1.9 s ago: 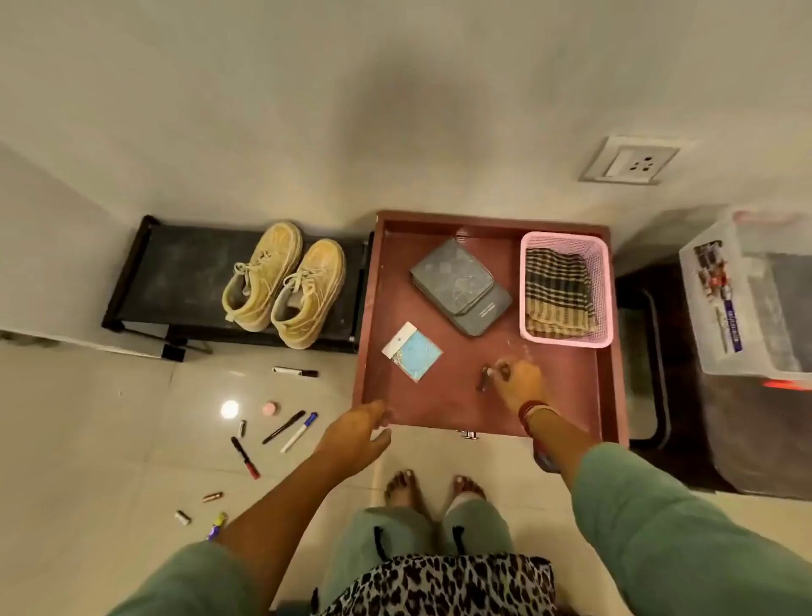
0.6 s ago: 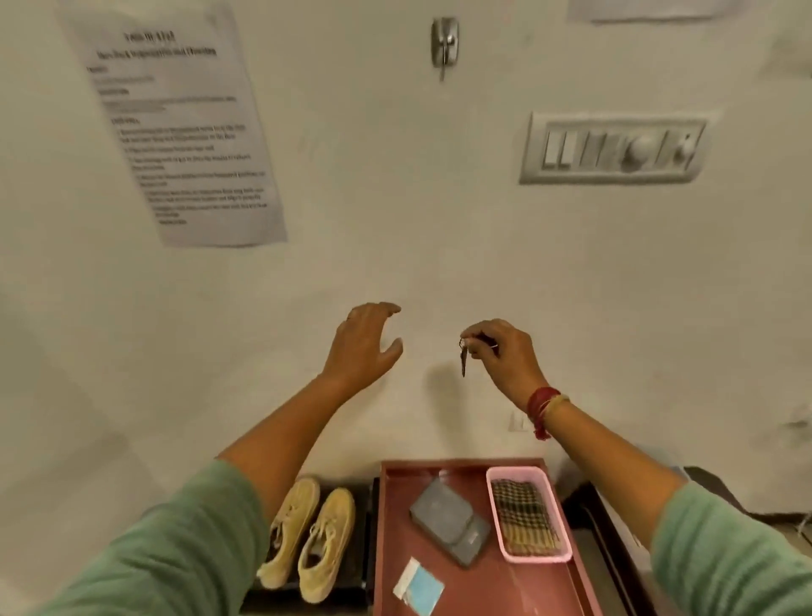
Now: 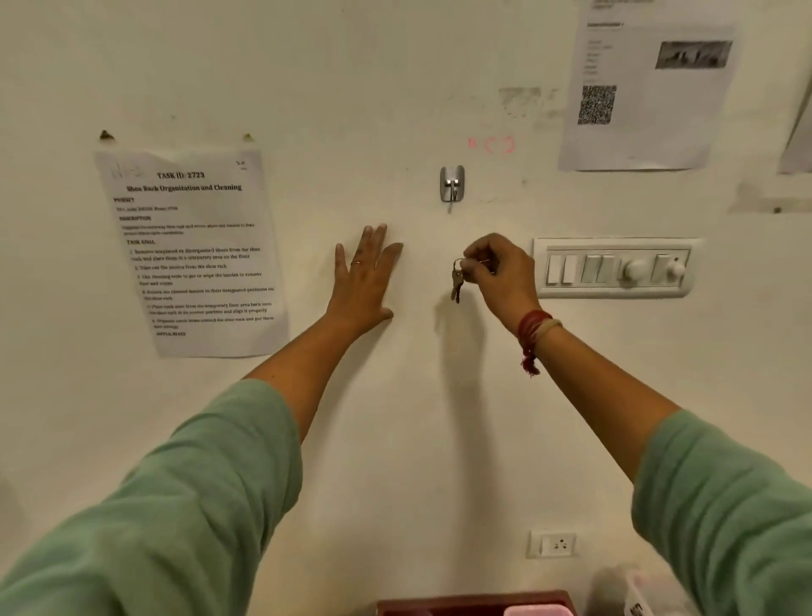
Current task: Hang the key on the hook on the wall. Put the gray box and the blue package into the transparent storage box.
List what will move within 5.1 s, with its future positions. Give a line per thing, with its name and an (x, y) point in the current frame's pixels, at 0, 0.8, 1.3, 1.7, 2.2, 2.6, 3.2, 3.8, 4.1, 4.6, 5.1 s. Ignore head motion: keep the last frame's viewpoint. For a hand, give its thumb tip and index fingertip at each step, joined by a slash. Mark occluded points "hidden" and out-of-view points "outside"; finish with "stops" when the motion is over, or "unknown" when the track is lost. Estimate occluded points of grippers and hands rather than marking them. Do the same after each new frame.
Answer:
keys on a ring: (457, 278) (453, 210) (453, 224) (453, 224) hidden hidden hidden hidden hidden hidden hidden
left hand: (391, 315)/(391, 243) (389, 308)/(392, 240) (392, 298)/(393, 238) (394, 434)/(374, 390) outside outside outside outside outside/(565, 613) outside/(569, 599) outside/(587, 602)
right hand: (467, 263)/(466, 258) (464, 199)/(454, 194) (499, 222)/(487, 220) (519, 413)/(510, 410) outside outside outside outside outside/(741, 593) outside outside

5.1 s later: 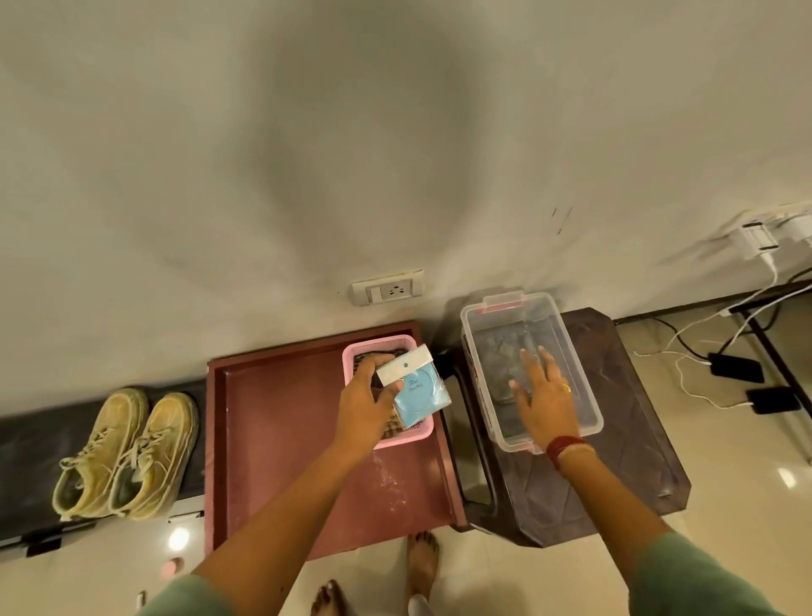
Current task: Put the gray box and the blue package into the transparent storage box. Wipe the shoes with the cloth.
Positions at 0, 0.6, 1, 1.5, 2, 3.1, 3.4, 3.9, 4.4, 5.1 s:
blue package with white header: (415, 386) (518, 353) (513, 352) (519, 351) (519, 351) hidden hidden hidden hidden hidden
checked cloth: (392, 419) (392, 419) (392, 419) (392, 419) (397, 377) (330, 514) (331, 506) (322, 496) (322, 516) (300, 589)
yellow sneaker: (155, 455) (155, 455) (155, 455) (155, 455) (155, 455) (155, 455) (155, 455) (155, 455) (128, 509) (267, 549)
left hand: (397, 382)/(393, 362) (401, 397)/(389, 363) (369, 426)/(356, 398) (268, 471)/(262, 455) (261, 475)/(258, 455) (264, 577)/(264, 554) (175, 583)/(172, 560) (167, 521)/(120, 487) (136, 564)/(88, 537) (277, 614)/(229, 586)
right hand: (510, 379)/(523, 349) (531, 356)/(530, 344) (520, 368)/(520, 346) (374, 449)/(373, 452) (366, 391)/(370, 367) (307, 529)/(297, 513) (292, 525)/(303, 505) (280, 503)/(276, 476) (298, 516)/(282, 496) (313, 580)/(288, 575)

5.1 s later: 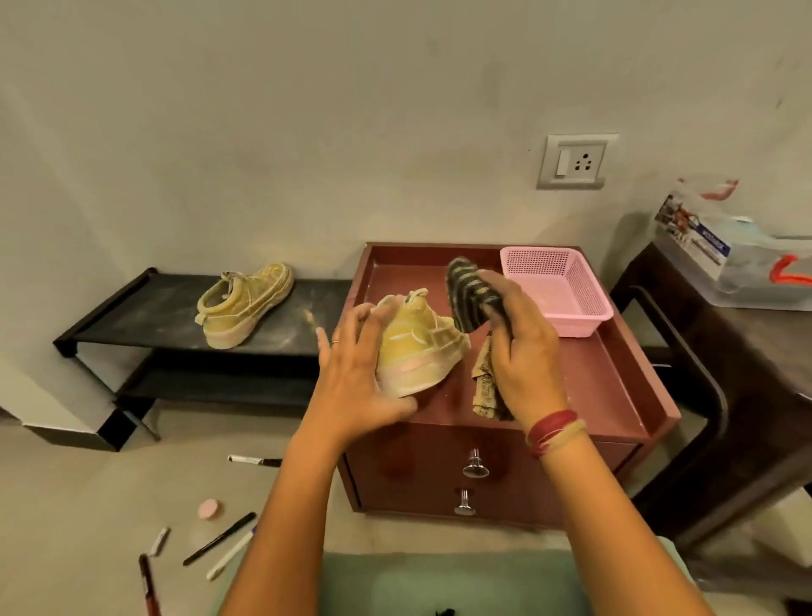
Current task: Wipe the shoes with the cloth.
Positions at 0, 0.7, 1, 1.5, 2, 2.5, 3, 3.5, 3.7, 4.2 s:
checked cloth: (480, 324) (449, 337) (443, 343) (440, 353) (436, 357) (403, 339) (405, 348) (384, 356) (373, 359) (376, 364)
yellow sneaker: (416, 340) (415, 340) (405, 346) (396, 343) (391, 343) (382, 350) (375, 347) (374, 356) stops
left hand: (421, 398)/(400, 291) (422, 390)/(375, 273) (409, 397)/(371, 291) (398, 397)/(365, 314) (393, 390)/(359, 306) (386, 398)/(356, 305) (374, 396)/(343, 306) (361, 406)/(334, 323) (365, 403)/(335, 324) (357, 409)/(336, 327)
right hand: (499, 315)/(484, 271) (450, 319)/(429, 293) (441, 325)/(420, 307) (444, 336)/(417, 314) (437, 345)/(408, 319) (396, 345)/(375, 330) (409, 333)/(385, 319) (367, 359)/(351, 341) (365, 367)/(352, 331) (375, 361)/(351, 338)

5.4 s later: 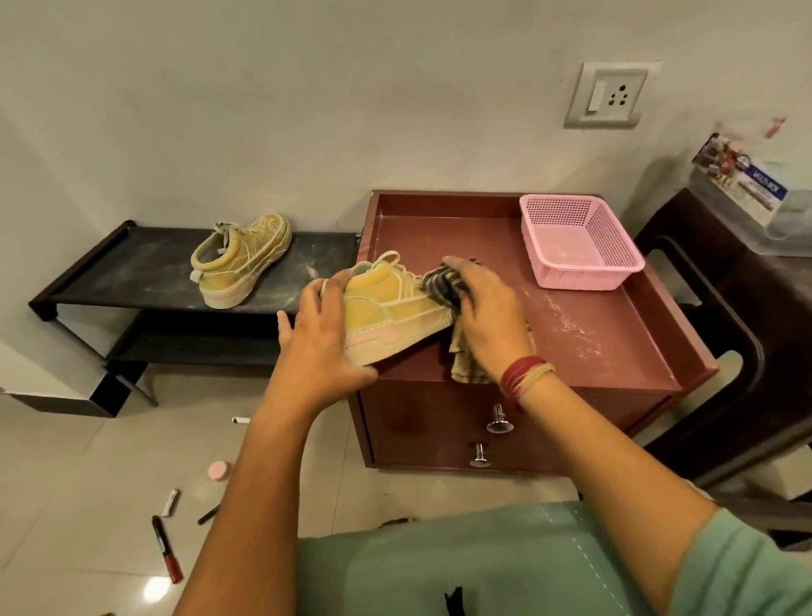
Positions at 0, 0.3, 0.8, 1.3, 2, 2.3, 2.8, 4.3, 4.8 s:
checked cloth: (458, 315) (419, 312) (439, 321) (494, 318) (455, 345) (458, 350) (495, 329) (460, 349) (474, 321)
yellow sneaker: (391, 309) (386, 309) (391, 307) (403, 308) (403, 313) (402, 315) (402, 309) (409, 317) (405, 316)
left hand: (377, 368)/(353, 265) (388, 355)/(349, 268) (387, 357)/(350, 269) (388, 360)/(364, 273) (384, 371)/(386, 286) (381, 372)/(385, 286) (366, 359)/(367, 268) (390, 322)/(374, 304) (386, 326)/(370, 304)
right hand: (467, 293)/(449, 262) (424, 325)/(387, 298) (442, 328)/(406, 304) (503, 285)/(486, 255) (461, 306)/(441, 276) (465, 309)/(441, 284) (505, 303)/(489, 269) (472, 327)/(442, 301) (482, 288)/(463, 254)

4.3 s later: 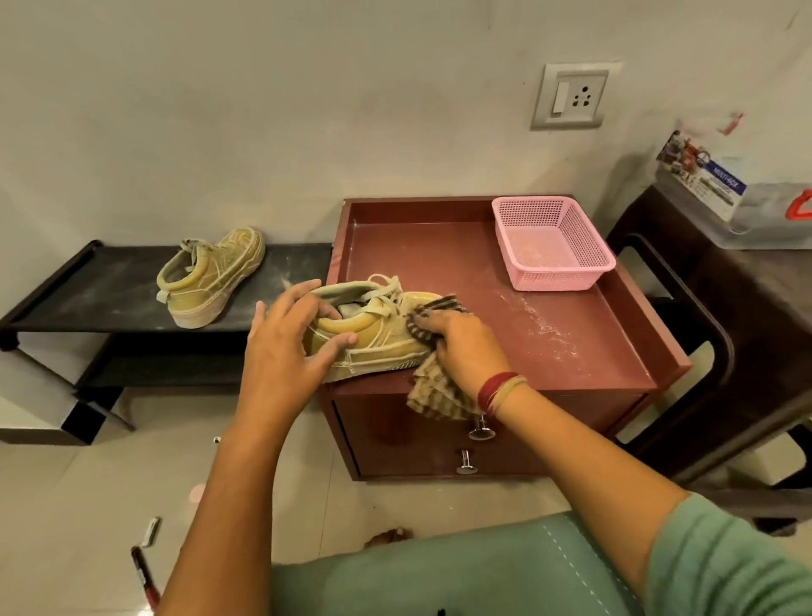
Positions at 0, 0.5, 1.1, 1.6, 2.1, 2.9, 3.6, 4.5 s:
checked cloth: (435, 358) (446, 329) (415, 335) (470, 333) (465, 334) (461, 339) stops
left hand: (357, 337)/(340, 319) (353, 341)/(336, 320) (353, 339)/(334, 316) (352, 335)/(331, 310) (353, 332)/(328, 277) (351, 333)/(331, 285) (348, 332)/(331, 282) (336, 310)/(300, 303)
right hand: (445, 335)/(414, 311) (452, 295)/(432, 262) (430, 321)/(392, 284) (488, 296)/(463, 266) (442, 331)/(414, 309) (448, 327)/(419, 313) (458, 311)/(440, 295) (449, 312)/(435, 293)

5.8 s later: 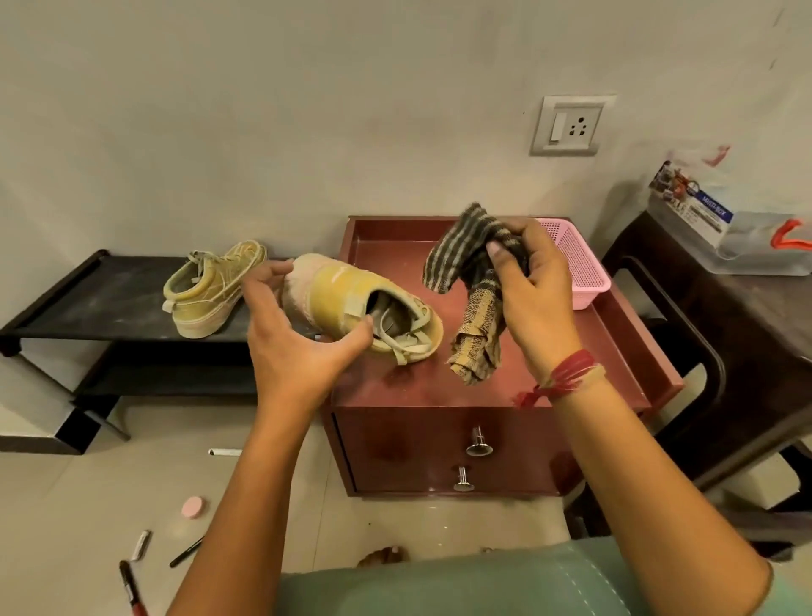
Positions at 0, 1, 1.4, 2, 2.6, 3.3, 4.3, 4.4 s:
checked cloth: (475, 285) (441, 324) (415, 331) (392, 342) (400, 341) (391, 349) (407, 350) (409, 357)
yellow sneaker: (362, 309) (388, 303) (361, 313) (343, 323) (361, 333) stops
left hand: (372, 316)/(293, 263) (421, 337)/(357, 254) (387, 346)/(324, 271) (373, 355)/(308, 287) (369, 364)/(309, 292) (382, 364)/(324, 297) (372, 353)/(301, 295) (372, 351)/(300, 295)
right hand: (493, 246)/(485, 225) (421, 291)/(402, 269) (393, 301)/(376, 280) (366, 326)/(347, 301) (386, 331)/(375, 308) (374, 339)/(359, 319) (398, 350)/(378, 327) (403, 349)/(383, 326)

